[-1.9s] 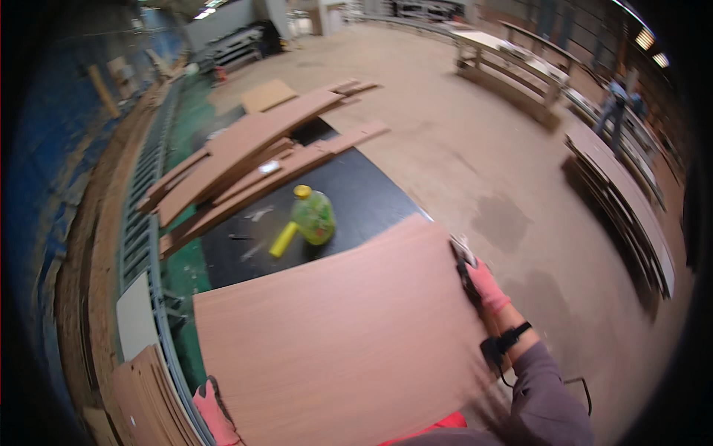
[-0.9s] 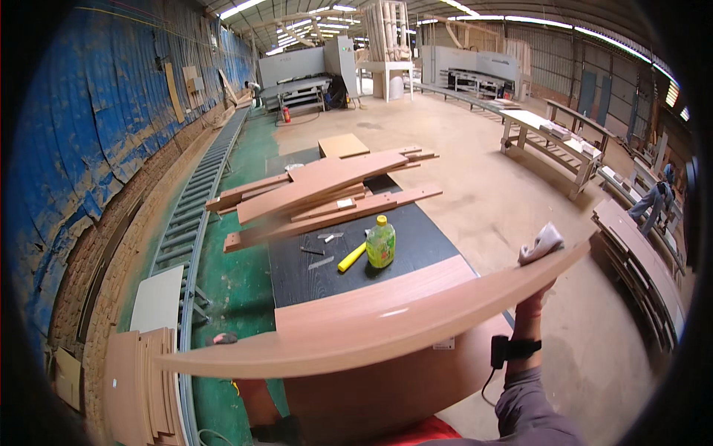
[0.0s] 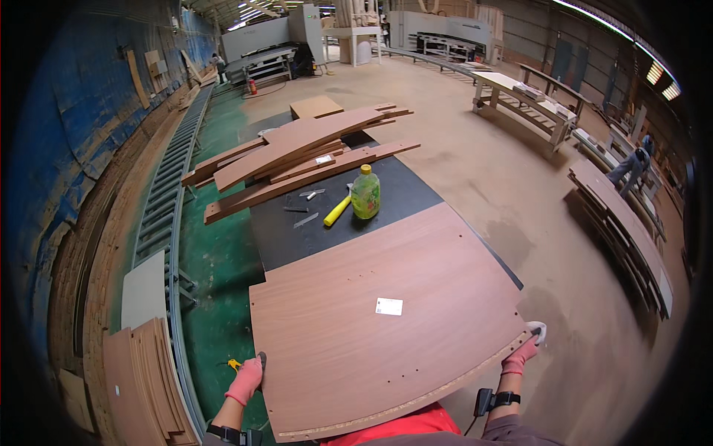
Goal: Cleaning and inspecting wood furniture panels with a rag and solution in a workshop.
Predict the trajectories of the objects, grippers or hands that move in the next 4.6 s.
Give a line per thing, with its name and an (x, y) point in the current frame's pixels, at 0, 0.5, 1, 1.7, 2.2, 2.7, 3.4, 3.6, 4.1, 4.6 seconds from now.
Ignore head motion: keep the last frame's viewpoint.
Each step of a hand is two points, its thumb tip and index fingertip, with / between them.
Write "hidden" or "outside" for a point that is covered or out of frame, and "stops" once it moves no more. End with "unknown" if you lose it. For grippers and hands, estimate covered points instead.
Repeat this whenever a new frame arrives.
notched wood panel with white label: (381, 318) (387, 317) (379, 318) (384, 318) (387, 327) (380, 329) (379, 324) (381, 325) (383, 325) (386, 332)
off-white cleaning rag: (537, 331) (440, 370) (436, 378) (483, 304) (350, 251) (336, 273) (331, 282) (378, 258) (362, 277) (380, 254)
left hand: (261, 355)/(262, 360) (256, 364)/(265, 364) (259, 371)/(252, 356) (256, 380)/(252, 367) (257, 384)/(256, 377) (262, 407)/(268, 410) (279, 417)/(285, 417) (278, 417)/(288, 420) (275, 420)/(286, 425) (277, 431)/(278, 435)
right hand: (535, 332)/(532, 331) (437, 388)/(443, 367) (438, 388)/(441, 369) (478, 320)/(482, 296) (347, 262)/(350, 254) (333, 291)/(332, 275) (331, 292)/(332, 271) (367, 273)/(373, 255) (364, 288)/(366, 269) (379, 272)/(381, 252)

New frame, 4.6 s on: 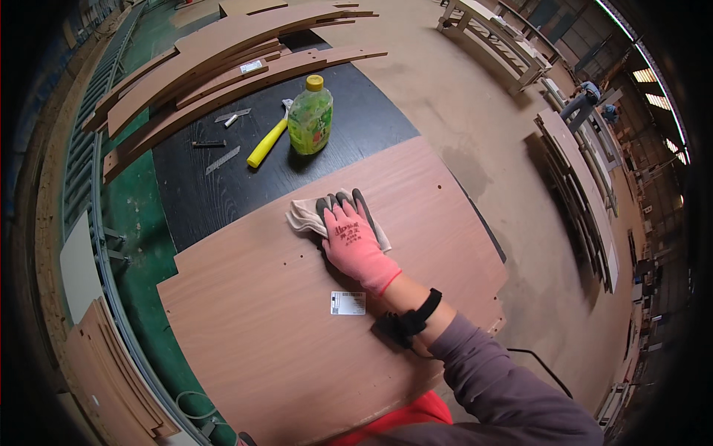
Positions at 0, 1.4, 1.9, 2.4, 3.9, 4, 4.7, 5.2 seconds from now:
notched wood panel with white label: (334, 295) (325, 295) (300, 308) (298, 304) (317, 310) (315, 304) (309, 329) (264, 371)
off-white cleaning rag: (325, 219) (162, 315) (171, 329) (234, 423) (383, 409) (397, 388) (324, 415) outside
left hand: (247, 438)/(249, 438) (252, 438)/(245, 430) (241, 442)/(252, 428) (250, 440)/(248, 428) (232, 432)/(229, 424) (229, 431)/(229, 422) (234, 437)/(235, 414) (246, 441)/(241, 429)
right hand: (325, 246)/(327, 215) (177, 340)/(157, 319) (190, 346)/(168, 328) (255, 427)/(229, 422) (406, 415)/(388, 413) (421, 395)/(408, 388) (351, 428)/(325, 420) outside

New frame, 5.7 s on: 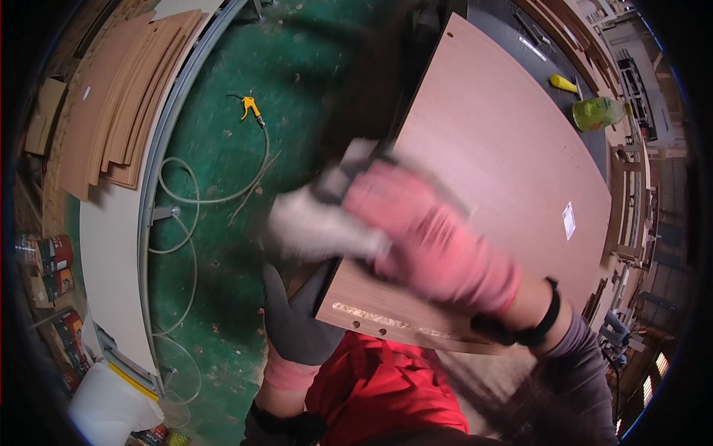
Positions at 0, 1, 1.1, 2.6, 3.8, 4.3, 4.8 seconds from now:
notched wood panel with white label: (496, 195) (500, 219) (501, 216) (531, 323) outside outside outside
off-white cleaning rag: (334, 212) (325, 425) (341, 420) (416, 393) outside outside outside
left hand: (336, 289)/(331, 261) (264, 266)/(304, 250) (270, 264)/(304, 246) (633, 144)/(627, 143) outside outside outside
right hand: (374, 252)/(342, 192) (348, 412)/(327, 398) (370, 408)/(351, 391) (428, 400)/(414, 392) outside outside outside

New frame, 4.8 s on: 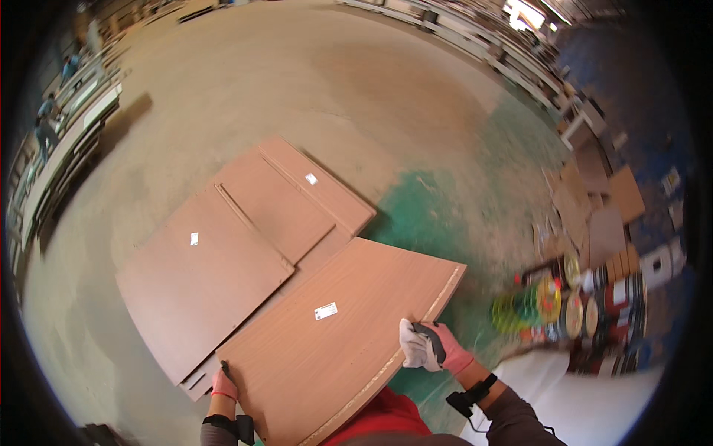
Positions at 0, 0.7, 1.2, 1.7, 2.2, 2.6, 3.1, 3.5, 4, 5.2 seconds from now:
notched wood panel with white label: (334, 334) (324, 186) (306, 195) (297, 192) stops
off-white cleaning rag: (418, 346) (362, 158) (340, 176) (356, 185) (349, 192) (363, 182) (333, 239) (357, 363) outside hidden
left hand: (227, 356)/(236, 359) (306, 300)/(304, 294) (331, 286)/(333, 284) (322, 285)/(325, 286) (328, 290)/(327, 293) (332, 275)/(331, 277) (347, 247)/(339, 248) (357, 385)/(338, 369) outside unknown
right hand: (419, 335)/(417, 331) (353, 151)/(354, 158) (333, 167)/(338, 168) (345, 180)/(350, 178) (341, 187)/(345, 185) (356, 180)/(358, 181) (329, 223)/(323, 232) (344, 356)/(330, 372) outside unknown

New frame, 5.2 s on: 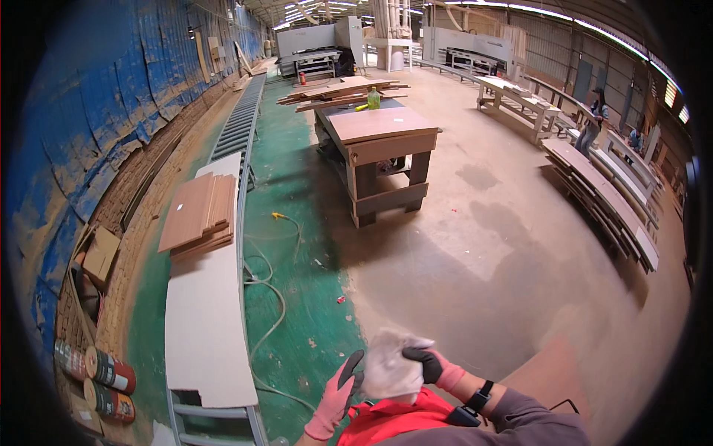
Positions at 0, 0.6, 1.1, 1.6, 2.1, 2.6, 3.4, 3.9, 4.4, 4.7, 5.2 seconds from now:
rectangular wood panel with white label: (379, 123) (379, 123) (379, 123) (379, 123) (379, 123) (379, 123) (382, 131) (385, 141) stops
off-white cleaning rag: (392, 366) (362, 217) (370, 139) (340, 135) (331, 122) (346, 147) (414, 114) (404, 135) (421, 121) (393, 114) (425, 136)
left hand: (356, 376)/(358, 358) (287, 275)/(294, 278) (313, 193)/(317, 200) (334, 150)/(336, 154) (341, 153)/(342, 159) (326, 161)/(328, 166) (325, 129)/(318, 133) (318, 132)/(312, 134) (320, 130)/(316, 135) (322, 129)/(317, 134) (335, 127)/(330, 130)
right hand: (405, 351)/(392, 350) (375, 209)/(366, 214) (373, 134)/(371, 137) (341, 139)/(337, 132) (328, 124)/(325, 121) (347, 147)/(339, 148) (411, 115)/(415, 114) (405, 136)/(403, 134) (417, 123)/(420, 118) (389, 114)/(391, 114) (418, 136)/(424, 135)

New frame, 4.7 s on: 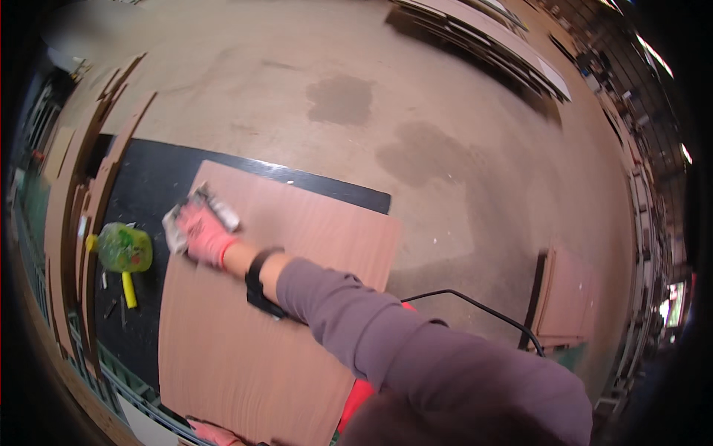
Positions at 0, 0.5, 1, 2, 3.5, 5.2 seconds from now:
rectangular wood panel with white label: (267, 307) (261, 306) (255, 309) (257, 309) (253, 242) (282, 266)
off-white cleaning rag: (195, 220) (372, 257) (380, 251) (378, 257) (243, 139) (419, 211)
left hand: (185, 409)/(186, 408) (180, 383)/(178, 383) (180, 391)/(175, 391) (203, 414)/(195, 414) (209, 250)/(200, 246) (226, 316)/(212, 308)
right hand: (192, 236)/(188, 219) (370, 284)/(366, 255) (379, 270)/(379, 240) (386, 270)/(383, 244) (237, 148)/(240, 143) (420, 203)/(408, 199)

